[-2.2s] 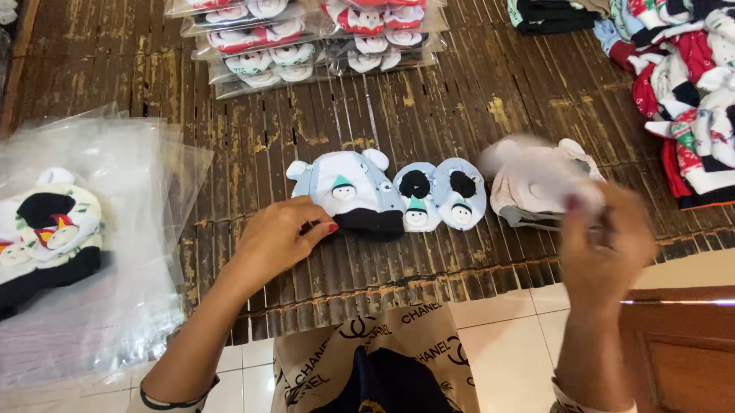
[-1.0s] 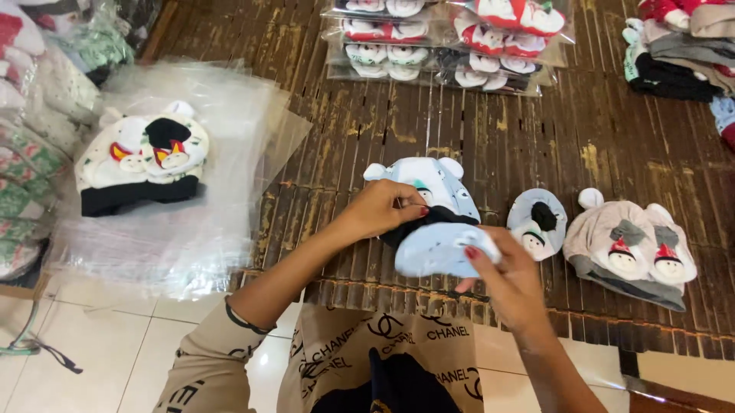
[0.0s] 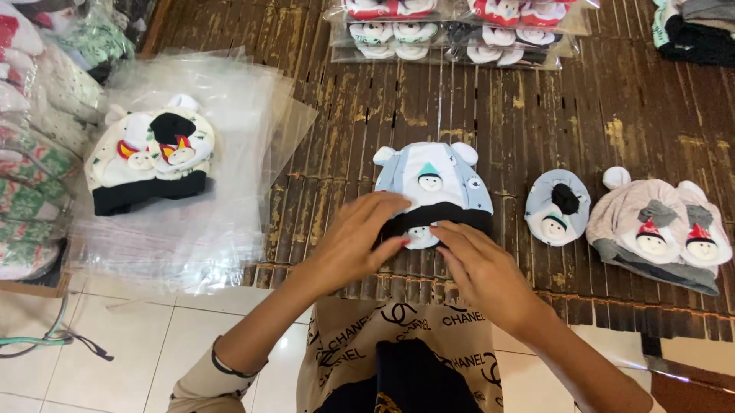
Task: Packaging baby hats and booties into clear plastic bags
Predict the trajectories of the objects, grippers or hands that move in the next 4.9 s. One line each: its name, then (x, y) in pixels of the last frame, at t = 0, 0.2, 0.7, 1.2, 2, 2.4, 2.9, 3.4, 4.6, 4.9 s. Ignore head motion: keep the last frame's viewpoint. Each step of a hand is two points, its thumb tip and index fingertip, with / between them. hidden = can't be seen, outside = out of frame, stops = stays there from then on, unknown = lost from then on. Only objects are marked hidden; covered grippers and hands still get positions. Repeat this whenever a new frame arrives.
blue baby bootie: (420, 235) (418, 235) (416, 241) (417, 250) stops
blue baby bootie: (557, 208) (557, 208) (557, 208) (557, 208) (560, 200) (554, 202) (469, 223) (460, 235) (466, 250) (466, 249)
left hand: (403, 240)/(410, 203) (403, 244)/(408, 212) (390, 239)/(412, 216) (396, 248)/(409, 223) (443, 232)/(448, 227) (444, 200)/(442, 199) (463, 204)/(463, 205) (439, 222)/(453, 211) (432, 240)/(448, 218) (412, 246)/(426, 224)
right hand: (441, 253)/(432, 232) (428, 250)/(425, 234) (427, 249)/(426, 250) (427, 280)/(423, 264) (550, 234)/(550, 212) (559, 224)/(568, 212) (442, 248)/(435, 240) (474, 259)/(465, 240) (488, 273)/(483, 253) (481, 257)/(476, 244)

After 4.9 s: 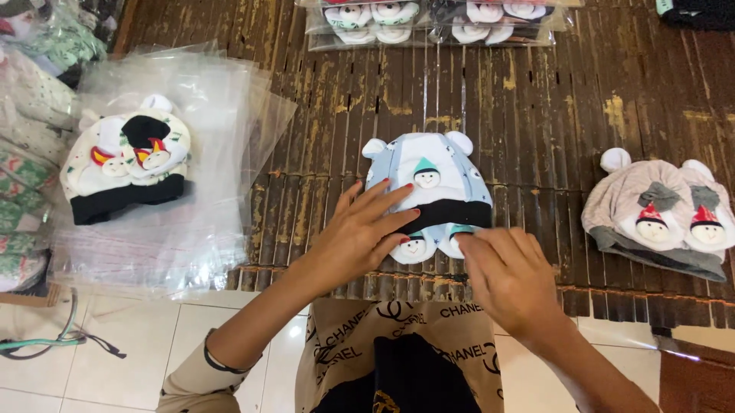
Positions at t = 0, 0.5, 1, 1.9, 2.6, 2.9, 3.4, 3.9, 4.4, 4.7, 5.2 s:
blue baby hat with black brim: (428, 181) (428, 182) (428, 179) (431, 182) (423, 179) (423, 179) (423, 179) (423, 179) (423, 179) (419, 182) (463, 202)
blue baby bootie: (412, 245) (412, 245) (412, 245) (412, 245) (412, 245) (412, 245) (412, 245) (412, 245) (412, 245) (409, 243) (468, 266)
blue baby bootie: (456, 241) (455, 243) (456, 230) (447, 242) (442, 243) (446, 241) (453, 239) (459, 236) (459, 236) (457, 235) (516, 245)
clear plastic bag: hidden hidden hidden hidden (228, 143) (207, 137) (238, 139) (351, 121) (368, 115) (377, 114) (424, 144)
left hand: (401, 239)/(415, 216) (396, 246)/(427, 223) (389, 241)/(403, 217) (387, 245)/(397, 239) (249, 149)/(247, 145) (216, 130)/(212, 132) (241, 131)/(250, 129) (309, 185)/(295, 131) (349, 175)/(348, 168) (373, 153)/(377, 137) (459, 204)/(461, 195)
right hand: (473, 247)/(466, 234) (467, 250)/(470, 237) (444, 250)/(436, 242) (443, 229)/(437, 221) (434, 238)/(427, 229) (366, 219)/(357, 216) (261, 153)/(259, 153) (404, 83)/(403, 94) (469, 182)/(495, 195) (443, 197)/(460, 181) (500, 207)/(515, 185)

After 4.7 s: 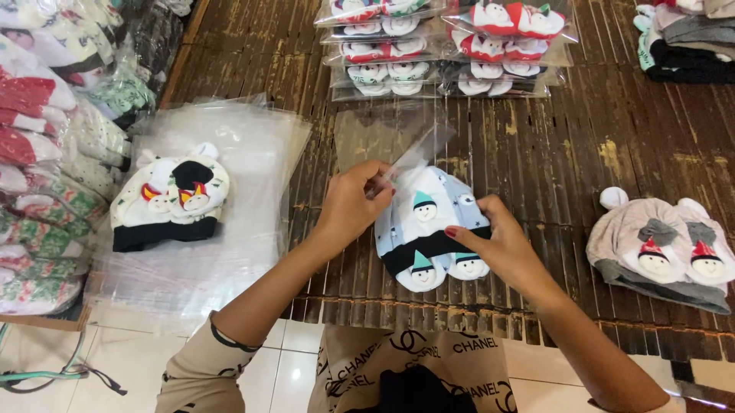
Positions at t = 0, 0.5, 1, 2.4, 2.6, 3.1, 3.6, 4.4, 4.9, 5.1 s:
blue baby hat with black brim: (430, 216) (472, 234) (460, 235) (475, 235) (470, 221) (449, 194) (429, 180) (417, 188) (432, 190) (430, 187)
blue baby bootie: (421, 273) (479, 296) (476, 289) hidden hidden hidden hidden (425, 255) (421, 262) hidden
blue baby bootie: (467, 265) (525, 275) hidden (521, 271) (512, 267) (482, 256) (467, 254) (445, 250) hidden hidden
clear plastic bag: (390, 155) (433, 181) (411, 169) (406, 165) (407, 163) (424, 173) (421, 164) (418, 175) (427, 177) (427, 173)
left hand: (387, 188)/(390, 174) (468, 236)/(469, 227) (447, 221)/(462, 216) (434, 196)/(454, 183) (438, 197)/(455, 186) (466, 212)/(477, 201) (473, 222)/(491, 210) (431, 231)/(435, 200) (444, 214)/(450, 184) (447, 219)/(455, 186)
right hand: (452, 228)/(468, 214) (507, 238)/(520, 218) (463, 296)/(467, 246) (501, 266)/(489, 242) (489, 262)/(480, 232) (465, 251)/(465, 231) (442, 238)/(442, 213) (474, 259)/(444, 230) (437, 270)/(434, 231) (423, 261)/(428, 217)

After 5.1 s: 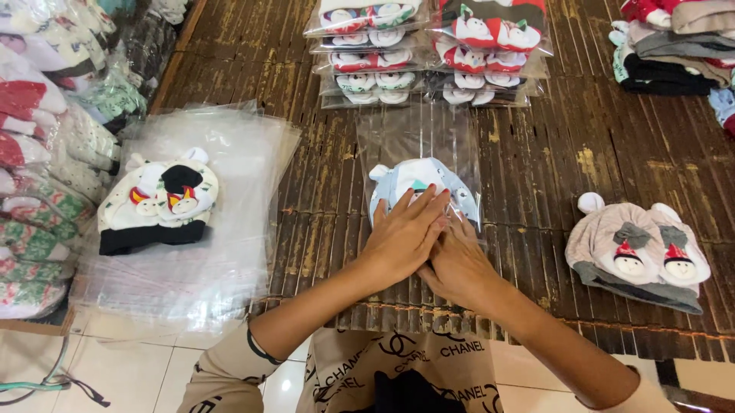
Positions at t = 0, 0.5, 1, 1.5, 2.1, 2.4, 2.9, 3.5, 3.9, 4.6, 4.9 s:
blue baby hat with black brim: (423, 195) (413, 197) (412, 192) (407, 180) (409, 177) (413, 177) (420, 168) (410, 180) (408, 176) outside outside
blue baby bootie: hidden hidden hidden (399, 228) (399, 222) (398, 224) (400, 204) (390, 221) (386, 217) outside (491, 12)
blue baby bootie: hidden hidden hidden (440, 220) (437, 216) (438, 222) (443, 204) (429, 224) (424, 223) outside (527, 17)
clear plastic bag: (420, 181) (410, 189) (416, 199) (416, 204) (418, 209) (419, 211) (422, 193) (410, 192) (409, 189) outside outside
left hand: (438, 224)/(447, 193) (445, 249)/(463, 217) (446, 267)/(468, 236) (453, 295)/(464, 251) (370, 244)/(369, 245) (363, 245)/(361, 246) (364, 218)/(362, 217) (361, 236)/(356, 233) (364, 192)/(349, 185) outside outside
right hand: (416, 267)/(420, 224) (410, 221)/(411, 186) (400, 215)/(389, 197) (400, 277)/(403, 227) (478, 211)/(476, 218) (485, 222)/(484, 228) (493, 204)/(486, 207) (476, 230)/(473, 224) (457, 199)/(464, 179) outside (558, 5)/outside

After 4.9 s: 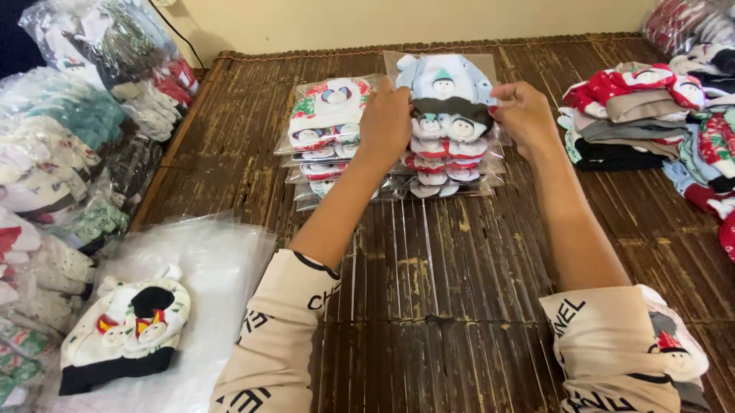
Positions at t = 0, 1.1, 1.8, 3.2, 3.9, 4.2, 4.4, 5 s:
blue baby hat with black brim: (446, 87) hidden (433, 167) (433, 167) (433, 167) (433, 167) hidden hidden
blue baby bootie: (430, 126) (416, 146) (416, 146) hidden hidden hidden hidden hidden
blue baby bootie: (463, 128) (454, 141) stops
clear plastic bag: (446, 98) (439, 153) stops
pink baby hat with gray brim: (672, 344) (618, 339) (397, 345) (356, 332) (366, 333) (355, 329) (351, 335) (354, 342)
pink baby bootie: (602, 355) (604, 338) (377, 372) (400, 325) (415, 342) (356, 374) (343, 387) (346, 397)
pink baby bootie: (674, 353) (670, 350) (417, 349) hidden (389, 386) stops
left hand: (405, 106)/(404, 104) (426, 380)/(442, 366) (368, 321)/(358, 281) (351, 377)/(350, 363) (341, 342)/(338, 344) (332, 344)/(331, 343) (340, 366)/(342, 360) (319, 400)/(327, 387)
right hand: (492, 111)/(493, 94) (594, 366)/(581, 331) (399, 379)/(386, 359) (433, 293)/(420, 295) (423, 349)/(426, 330) (372, 385)/(367, 369) (364, 380)/(350, 366) (386, 386)/(377, 378)

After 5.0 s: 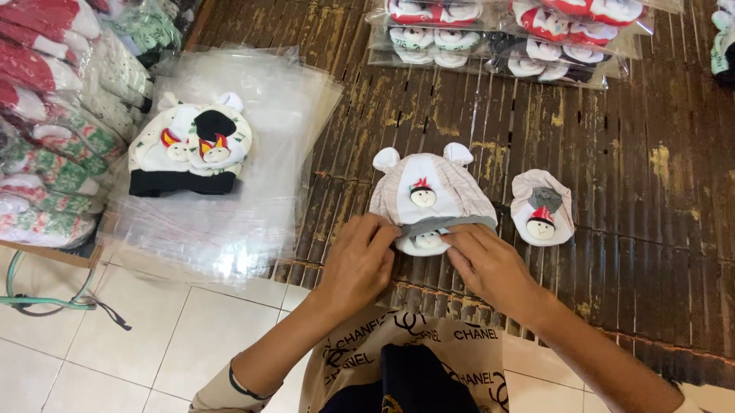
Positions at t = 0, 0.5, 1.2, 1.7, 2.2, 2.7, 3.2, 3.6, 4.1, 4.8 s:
pink baby hat with gray brim: (434, 197) (435, 203) (438, 187) (448, 190) (431, 187) (418, 187) (441, 183) (438, 184) (439, 186) (433, 188)
pink baby bootie: (425, 241) (423, 256) (428, 243) (435, 243) (435, 243) (435, 243) (435, 243) (435, 243) (434, 245) (431, 247)
pink baby bootie: (542, 208) (542, 208) (542, 208) (542, 208) (566, 205) (507, 219) (503, 213) (491, 232) (496, 237) (482, 242)
left hand: (385, 244)/(397, 234) (395, 246)/(421, 219) (403, 231)/(430, 198) (409, 229)/(424, 200) (443, 214)/(453, 202) (453, 198)/(456, 195) (470, 203)/(469, 201) (466, 212)/(468, 207) (432, 227)/(436, 227) (425, 248)/(429, 224)
right hand: (450, 248)/(443, 239) (446, 265)/(441, 264) (435, 241)/(430, 232) (553, 222)/(553, 205) (547, 236)/(536, 211) (507, 232)/(504, 209) (466, 229)/(458, 220) (464, 250)/(458, 232) (492, 238)/(488, 231) (480, 238)/(477, 228)

